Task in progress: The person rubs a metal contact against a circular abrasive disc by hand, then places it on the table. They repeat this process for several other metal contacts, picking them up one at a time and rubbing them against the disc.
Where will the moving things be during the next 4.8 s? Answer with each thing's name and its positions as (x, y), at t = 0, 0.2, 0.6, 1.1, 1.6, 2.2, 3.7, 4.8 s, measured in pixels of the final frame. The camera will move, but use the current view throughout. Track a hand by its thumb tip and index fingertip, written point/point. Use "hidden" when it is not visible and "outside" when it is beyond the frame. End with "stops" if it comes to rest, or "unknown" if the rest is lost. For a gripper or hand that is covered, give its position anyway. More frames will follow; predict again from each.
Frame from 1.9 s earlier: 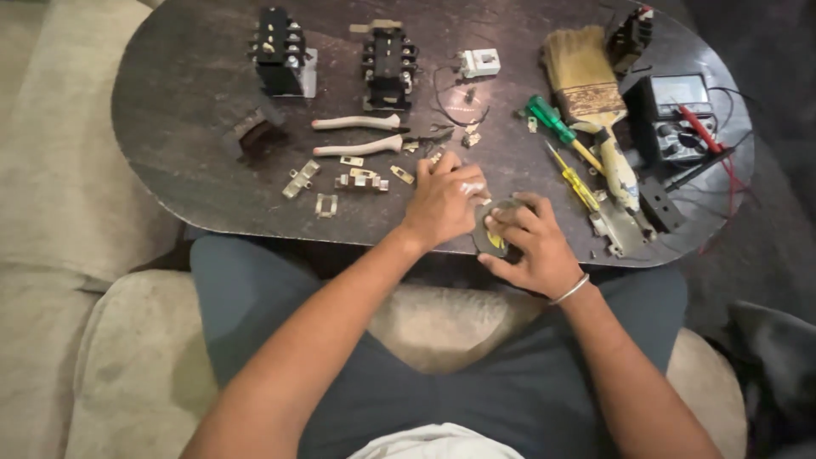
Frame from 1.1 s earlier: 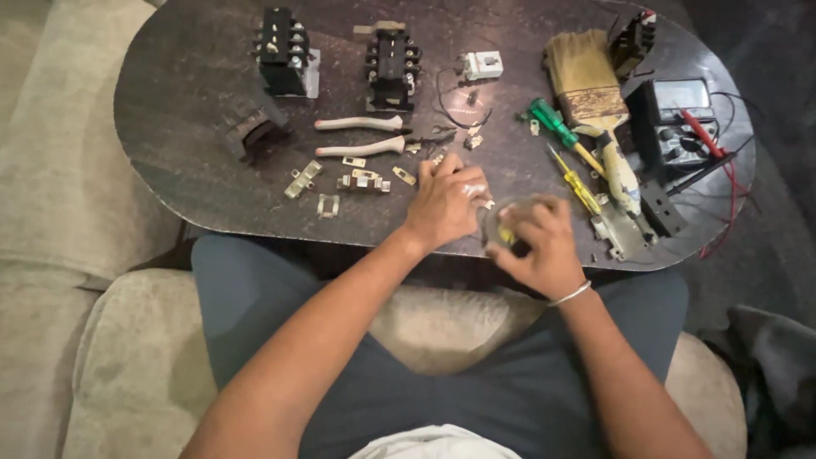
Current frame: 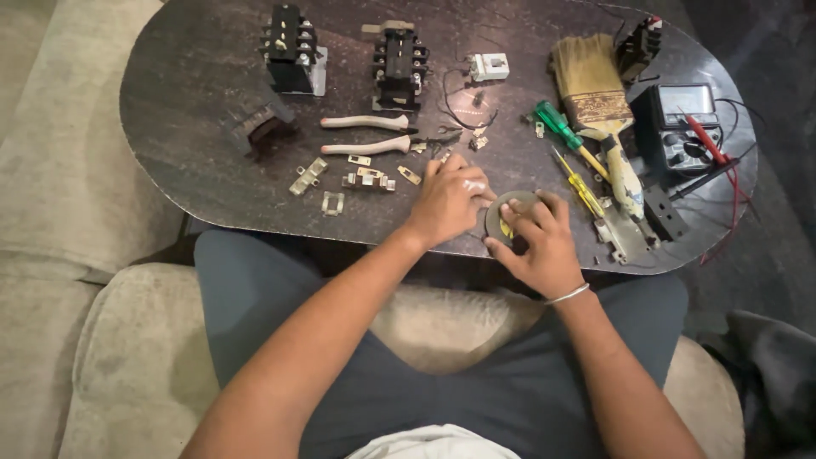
grey abrasive disc with yellow label: (510, 222) (513, 224) (496, 233) (503, 228) (506, 232) (515, 234) (517, 226) (536, 226)
right hand: (491, 245)/(504, 212) (494, 245)/(507, 213) (487, 256)/(494, 223) (491, 250)/(502, 219) (494, 253)/(504, 222) (499, 257)/(509, 224) (500, 252)/(507, 221) (518, 244)/(532, 217)

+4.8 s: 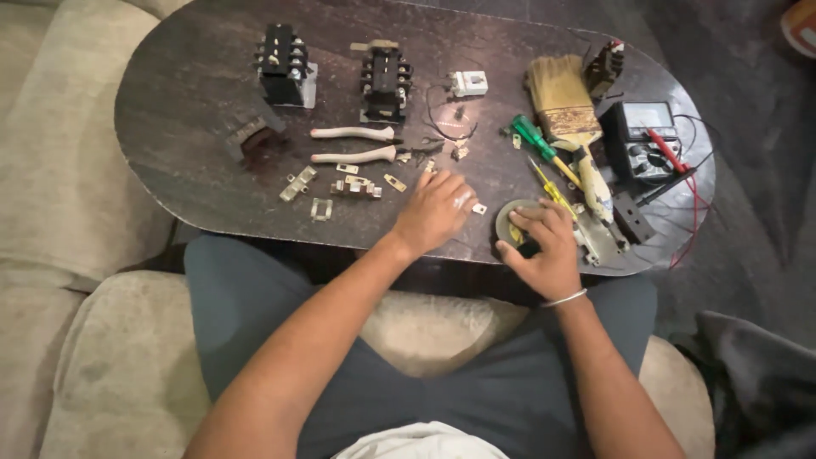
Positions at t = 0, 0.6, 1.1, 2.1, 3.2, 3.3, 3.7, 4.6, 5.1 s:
grey abrasive disc with yellow label: (519, 227) (500, 220) (504, 221) (507, 220) (506, 236) (498, 240) (490, 240) (477, 238) (478, 238)
small flat metal contact: (479, 208) (476, 205) (477, 208) (478, 210) (483, 203) (489, 205) (495, 223) (476, 227) (476, 226)
left hand: (474, 204)/(469, 200) (471, 206)/(470, 202) (474, 212)/(470, 205) (474, 215)/(472, 208) (478, 207)/(473, 206) (483, 208)/(481, 208) (491, 225)/(492, 225) (469, 277)/(473, 250) (457, 276)/(474, 253)
right hand: (503, 245)/(515, 218) (486, 247)/(492, 213) (490, 254)/(490, 221) (492, 251)/(495, 219) (488, 261)/(503, 227) (486, 263)/(503, 228) (508, 229)/(504, 217) (486, 233)/(486, 222) (478, 231)/(486, 222)

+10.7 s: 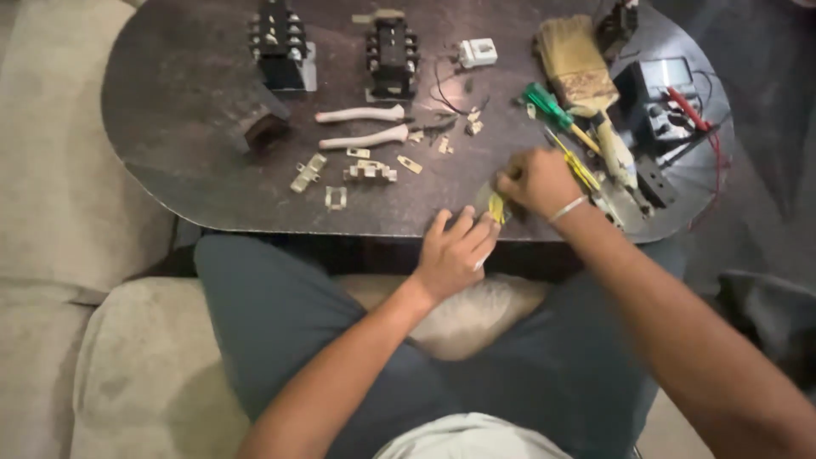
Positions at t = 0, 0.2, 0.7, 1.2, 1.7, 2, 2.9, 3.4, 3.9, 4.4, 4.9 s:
grey abrasive disc with yellow label: (501, 203) (497, 210) (497, 208) (498, 210) (496, 207) (495, 207) (499, 204) (506, 223) (503, 216) (492, 224) (492, 227)
small flat metal contact: hidden (492, 191) (491, 194) (490, 189) (489, 188) (488, 189) (478, 204) (467, 206) stops
left hand: (480, 254)/(493, 231) (479, 253)/(493, 229) (479, 249)/(492, 227) (481, 250)/(492, 228) (482, 250)/(494, 226) (486, 248)/(493, 227) (471, 207)/(470, 207) (465, 206)/(459, 203) (464, 212)/(463, 207) stops
right hand: (495, 188)/(506, 187) (501, 193)/(506, 189) (493, 199)/(503, 188) (516, 192)/(517, 184) (492, 201)/(495, 178) (491, 203)/(497, 182) (481, 221)/(489, 190) (497, 260)/(504, 195) (493, 254)/(493, 197) (488, 254)/(483, 206) (488, 257)/(482, 209)

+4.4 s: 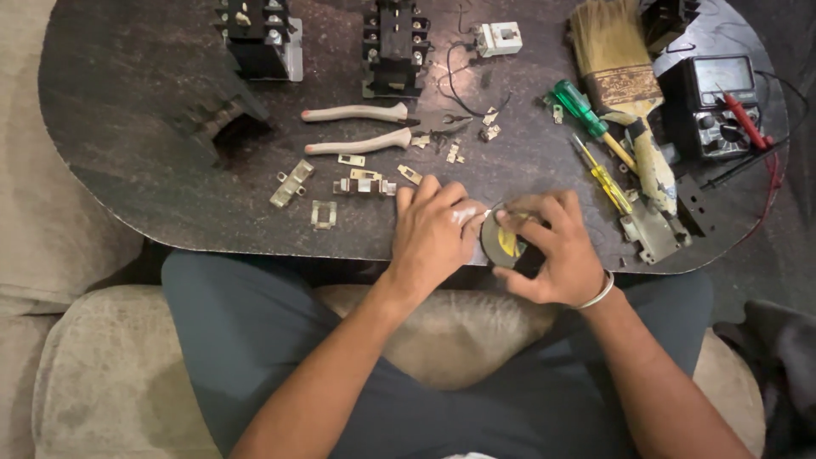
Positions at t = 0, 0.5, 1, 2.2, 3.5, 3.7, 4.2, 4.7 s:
grey abrasive disc with yellow label: (513, 238) (512, 240) (509, 246) (512, 244) (525, 223) stops

